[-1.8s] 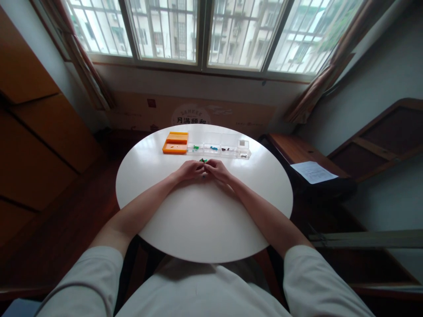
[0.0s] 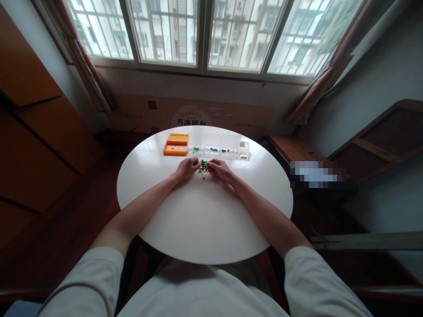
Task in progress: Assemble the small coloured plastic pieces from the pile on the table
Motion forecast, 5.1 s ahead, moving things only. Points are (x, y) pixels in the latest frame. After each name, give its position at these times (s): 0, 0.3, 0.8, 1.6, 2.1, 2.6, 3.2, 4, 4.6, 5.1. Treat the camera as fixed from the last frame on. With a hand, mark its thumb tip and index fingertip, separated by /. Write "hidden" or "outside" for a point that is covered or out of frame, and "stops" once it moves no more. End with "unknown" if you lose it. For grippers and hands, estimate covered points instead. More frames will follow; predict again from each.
left hand: (201, 163)/(195, 168) (201, 161)/(197, 166) (205, 166)/(203, 165) stops

